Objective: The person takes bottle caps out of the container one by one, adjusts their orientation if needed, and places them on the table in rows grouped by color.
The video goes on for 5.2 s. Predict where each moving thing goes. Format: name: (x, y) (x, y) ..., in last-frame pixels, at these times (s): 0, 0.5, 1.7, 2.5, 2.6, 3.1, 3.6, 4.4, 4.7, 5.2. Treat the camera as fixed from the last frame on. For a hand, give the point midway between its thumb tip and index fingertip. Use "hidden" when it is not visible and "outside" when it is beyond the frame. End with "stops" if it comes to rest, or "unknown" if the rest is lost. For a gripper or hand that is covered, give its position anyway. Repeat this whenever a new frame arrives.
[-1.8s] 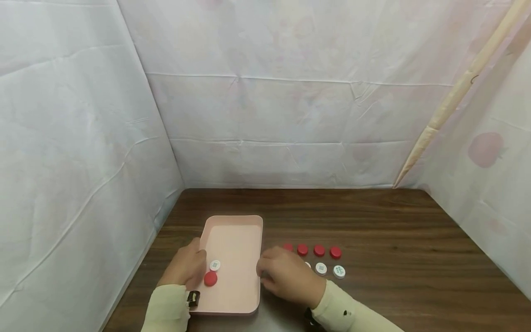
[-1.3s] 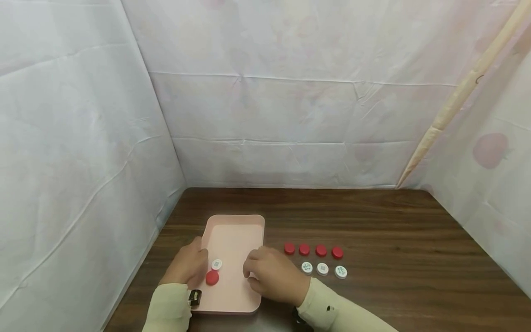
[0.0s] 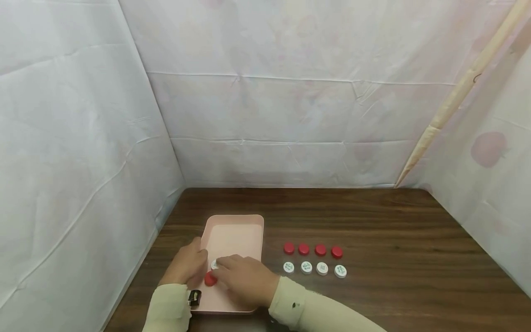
red bottle cap: (211, 279) (215, 280) (233, 281) (243, 276) (246, 275) (256, 275) (269, 275) (295, 272) (303, 270) (318, 264)
white bottle cap: (215, 264) (219, 267) hidden (239, 268) stops
right hand: (219, 282) (221, 285) (234, 284) (242, 282) (244, 281) (255, 281) (267, 281) (295, 278) (303, 276) (318, 268)

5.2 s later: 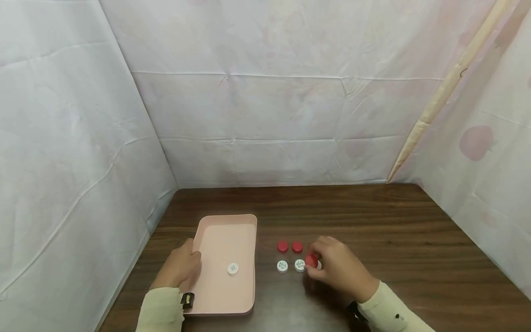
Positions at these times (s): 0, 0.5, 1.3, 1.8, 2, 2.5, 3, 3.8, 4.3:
red bottle cap: (311, 262) (327, 251) (344, 246) stops
right hand: (311, 266) (329, 255) (343, 250) (344, 251) (344, 251) (345, 249) (345, 245) (323, 248) (298, 248)

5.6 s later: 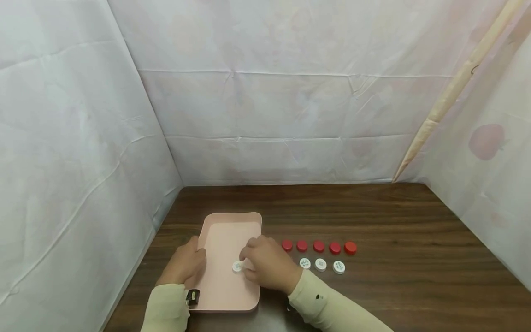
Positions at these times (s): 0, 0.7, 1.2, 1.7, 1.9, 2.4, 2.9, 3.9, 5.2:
white bottle cap: (237, 267) (238, 270) (241, 273) (239, 263) (244, 263) (263, 260) (282, 259) (319, 255) (357, 261)
right hand: (244, 268) (234, 275) (238, 277) (237, 269) (242, 270) (261, 266) (280, 268) (315, 261) (355, 263)

